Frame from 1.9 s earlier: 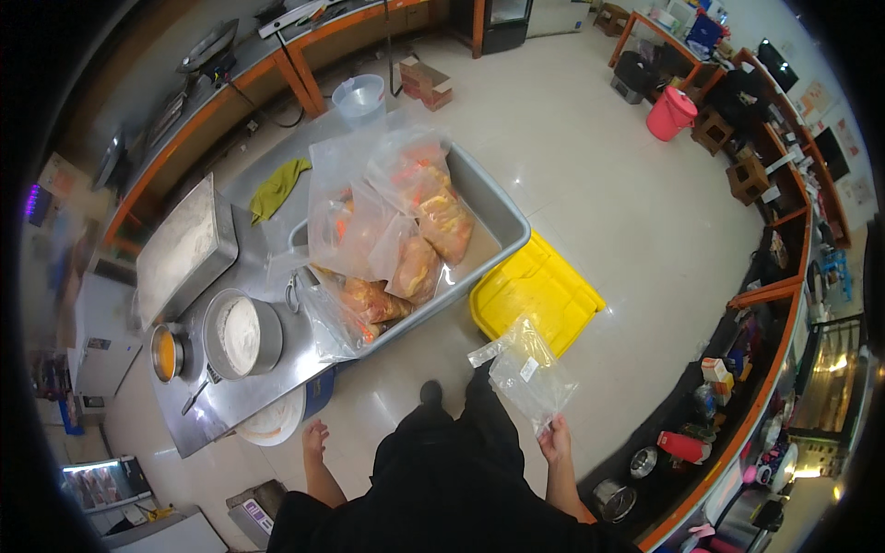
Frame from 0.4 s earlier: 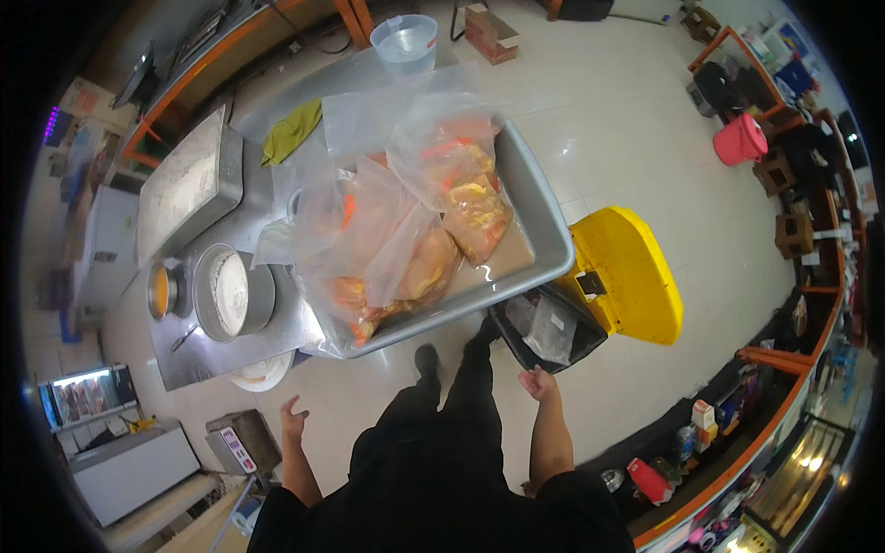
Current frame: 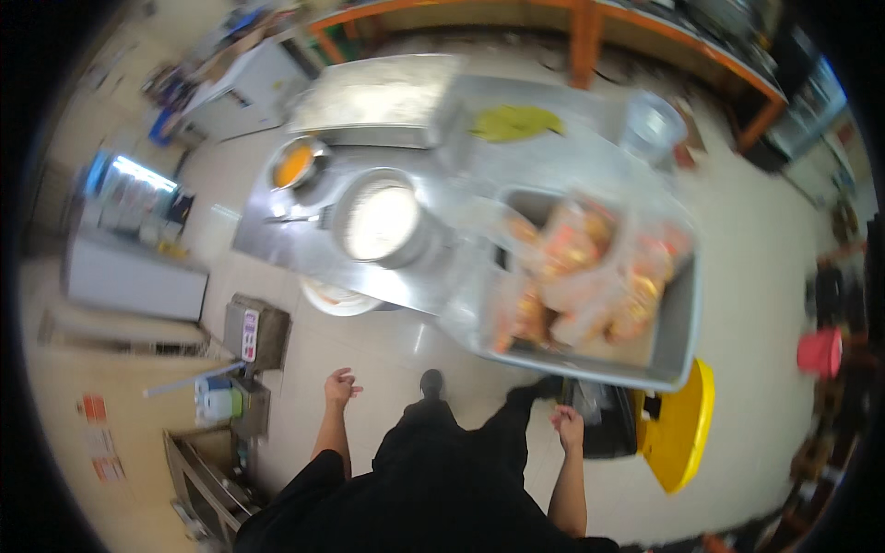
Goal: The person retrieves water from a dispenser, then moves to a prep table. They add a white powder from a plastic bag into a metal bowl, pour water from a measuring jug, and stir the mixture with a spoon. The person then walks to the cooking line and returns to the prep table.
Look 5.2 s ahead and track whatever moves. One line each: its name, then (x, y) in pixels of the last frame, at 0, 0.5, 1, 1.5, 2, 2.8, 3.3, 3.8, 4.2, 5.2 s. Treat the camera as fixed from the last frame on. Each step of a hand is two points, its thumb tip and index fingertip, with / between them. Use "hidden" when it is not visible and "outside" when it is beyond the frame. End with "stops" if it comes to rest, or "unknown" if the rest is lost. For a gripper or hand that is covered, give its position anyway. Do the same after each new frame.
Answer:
slotted metal spatula: (297, 218) (297, 218) (316, 220) (257, 192) (378, 248) (382, 229) (358, 251) (369, 246) (371, 237) (372, 256)
round metal pot of flour: (380, 218) (380, 218) (380, 218) (380, 218) (397, 220) (394, 216) (396, 216) (403, 213) (395, 215) (388, 215)
left hand: (353, 379)/(351, 371) (298, 378)/(301, 375) (287, 430)/(291, 429) (301, 272)/(308, 269) (373, 193)/(382, 183) (367, 198)/(374, 186) (367, 193)/(377, 183) (374, 191)/(381, 179) (370, 195)/(376, 182) (361, 197)/(369, 187)
right hand: (561, 416)/(555, 407) (343, 320)/(343, 315) (317, 224)/(314, 215) (267, 195)/(265, 189) (389, 254)/(378, 254) (388, 239)/(382, 242) (363, 249)/(367, 250) (375, 259)/(371, 250) (382, 257)/(367, 243) (386, 279)/(371, 271)

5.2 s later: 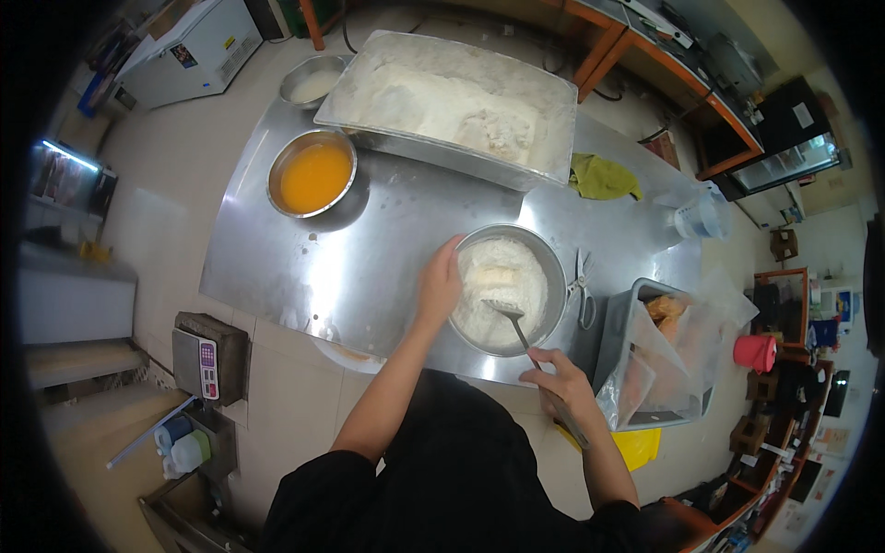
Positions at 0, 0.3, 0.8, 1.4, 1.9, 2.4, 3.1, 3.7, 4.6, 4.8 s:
slotted metal spatula: (536, 365) (521, 340) (525, 337) (533, 353) (553, 343) (543, 354) (536, 349) (544, 333) (531, 324) (507, 343)
left hand: (454, 254)/(459, 237) (454, 253)/(460, 237) (455, 252)/(461, 235) (457, 251)/(464, 234) (457, 249)/(463, 233) (456, 249)/(462, 233) (456, 247)/(461, 233) (456, 282)/(457, 264) stops
right hand: (540, 383)/(525, 377) (515, 352)/(514, 333) (528, 359)/(520, 353) (540, 367)/(532, 368) (549, 352)/(543, 354) (550, 372)/(543, 371) (539, 366)/(535, 363) (541, 340)/(531, 338) (531, 328)/(517, 327) (511, 349)/(498, 344)

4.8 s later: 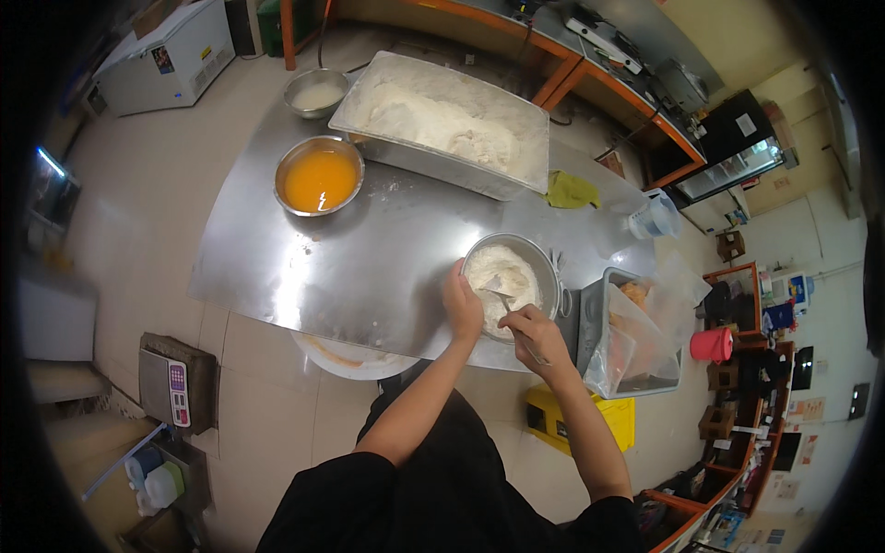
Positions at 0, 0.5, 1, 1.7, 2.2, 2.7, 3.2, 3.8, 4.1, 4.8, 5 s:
slotted metal spatula: (514, 321) (473, 309) (455, 309) (454, 311) (454, 312) (456, 311) (484, 310) (461, 305) (453, 306) (491, 291) (489, 298)
clear plastic measuring jug: (653, 217) (653, 217) (653, 217) (648, 219) (629, 224) (621, 224) (620, 230) (620, 233) (615, 235) (607, 233) (607, 234)
left hand: (463, 277)/(460, 260) (486, 296)/(491, 293) (465, 298)/(467, 307) (461, 302)/(467, 305) (462, 301)/(470, 305) (465, 294)/(473, 298) (491, 301)/(502, 297) (473, 293)/(480, 291) (464, 289)/(470, 286) (500, 290)/(516, 283) (489, 297)/(507, 290)
right hand: (517, 326)/(508, 321) (584, 239)/(583, 227) (686, 225)/(689, 225) (665, 244)/(666, 245) (643, 253)/(644, 255) (632, 252)/(632, 262) (639, 218)/(642, 211) (630, 217)/(633, 222) (630, 220)/(633, 232) (624, 229)/(627, 240) (626, 231)/(627, 243)

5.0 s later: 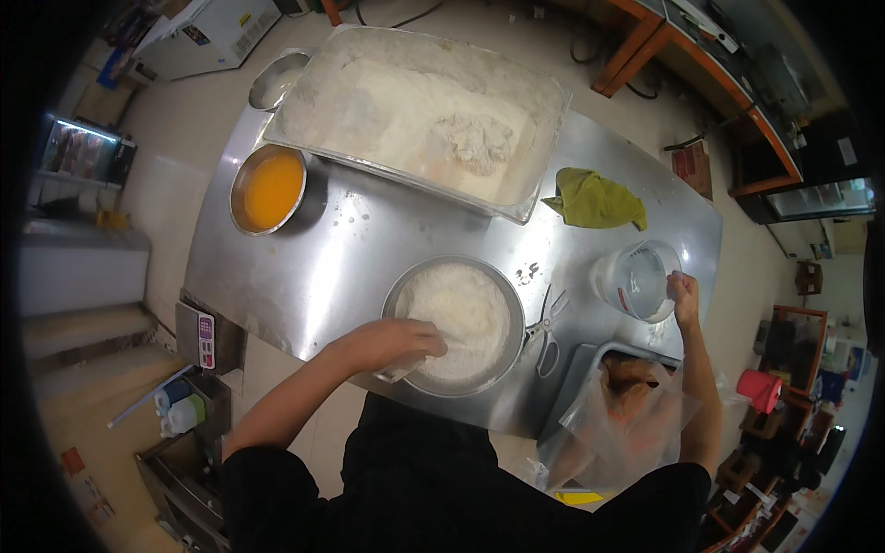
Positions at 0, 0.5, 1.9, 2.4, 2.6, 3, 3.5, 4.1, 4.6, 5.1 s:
slotted metal spatula: (412, 358) (416, 319) (458, 303) (476, 282) (444, 289) (458, 278) (448, 294) (465, 280) (434, 308) (454, 317)
clear plastic measuring jug: (637, 279) (636, 278) (593, 314) (579, 321) (579, 316) (564, 323) (560, 317) stops
left hand: (415, 355)/(439, 352) (425, 324)/(442, 321) (446, 316)/(461, 318) (466, 305)/(473, 300) (440, 314)/(449, 309) (452, 296)/(457, 289) (447, 321)/(454, 312) (454, 291)/(467, 287) (436, 326)/(445, 319) (452, 334)/(457, 329)
right hand: (672, 273)/(670, 289) (671, 284)/(666, 296) (636, 311)/(645, 313) (622, 316)/(633, 321) (622, 312)/(634, 316) (615, 319)/(629, 321) (610, 316)/(620, 315) (609, 311)/(619, 312) stops

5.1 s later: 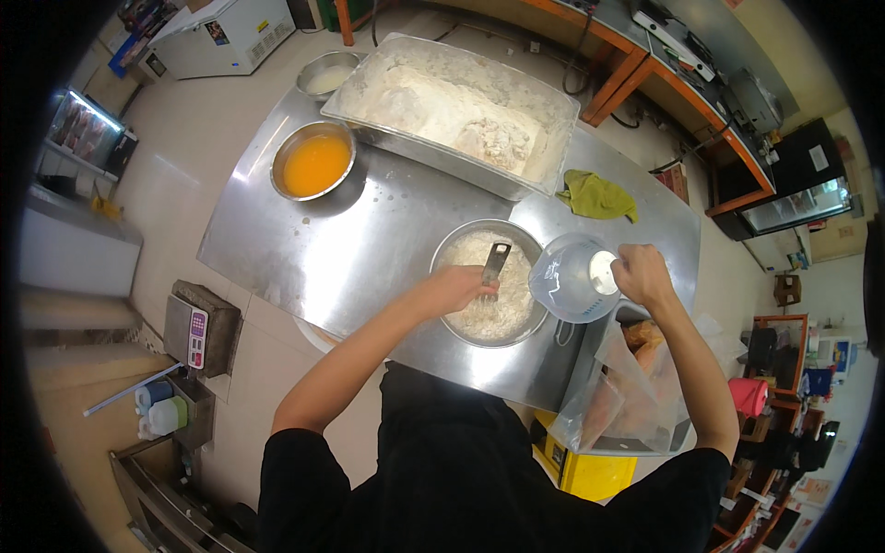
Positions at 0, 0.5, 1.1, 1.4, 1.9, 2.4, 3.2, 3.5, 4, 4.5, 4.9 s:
slotted metal spatula: (491, 275) (490, 277) (482, 247) (479, 261) (463, 287) (469, 282) (453, 338) (468, 330) (476, 263) (459, 251) (473, 243)
left hand: (491, 288)/(492, 288) (486, 282)/(502, 276) (477, 255)/(492, 253) (477, 270)/(491, 268) (456, 289)/(483, 278) (468, 282)/(491, 262) (457, 331)/(478, 328) (469, 330)/(489, 326) (474, 270)/(489, 267) (474, 260)/(480, 249) (476, 251)/(481, 245)

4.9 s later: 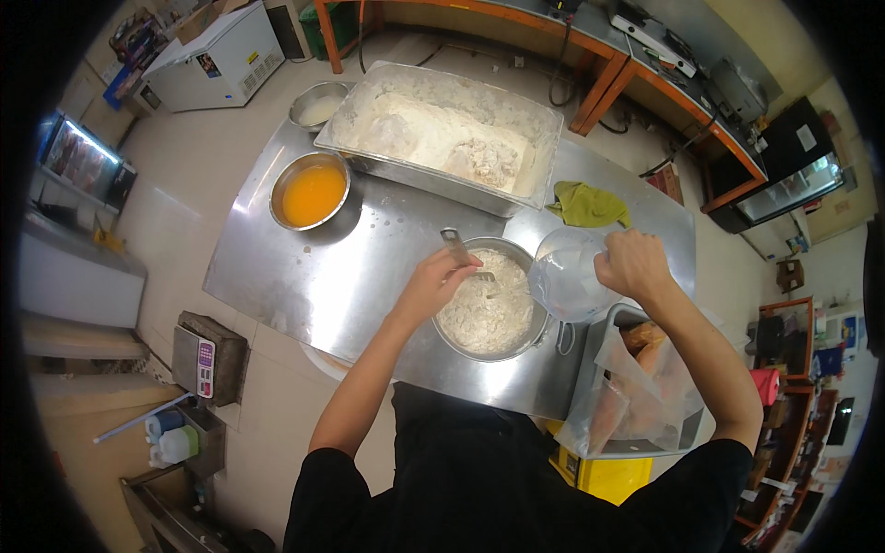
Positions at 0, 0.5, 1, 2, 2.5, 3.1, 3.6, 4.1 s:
slotted metal spatula: (467, 261) (467, 250) (483, 250) (452, 253) (442, 282) (453, 283) (469, 264) (447, 253)
clear plastic measuring jug: (573, 274) (572, 278) (570, 289) (651, 220) (662, 264) (669, 272) stops
thin clear plastic strip: hidden hidden hidden hidden hidden hidden (740, 454) (589, 494)
left hand: (471, 269)/(476, 263) (472, 261)/(477, 255) (480, 265)/(485, 256) (459, 274)/(466, 258) (464, 285)/(472, 274) (469, 289)/(477, 279) (469, 261)/(483, 254) (436, 251)/(438, 240)
right hand: (608, 257)/(619, 259) (596, 257)/(608, 258) (562, 252)/(569, 246) (692, 214)/(687, 230) (678, 232)/(682, 229) (609, 272)/(608, 274) (714, 476)/(701, 488) (568, 514)/(561, 519)

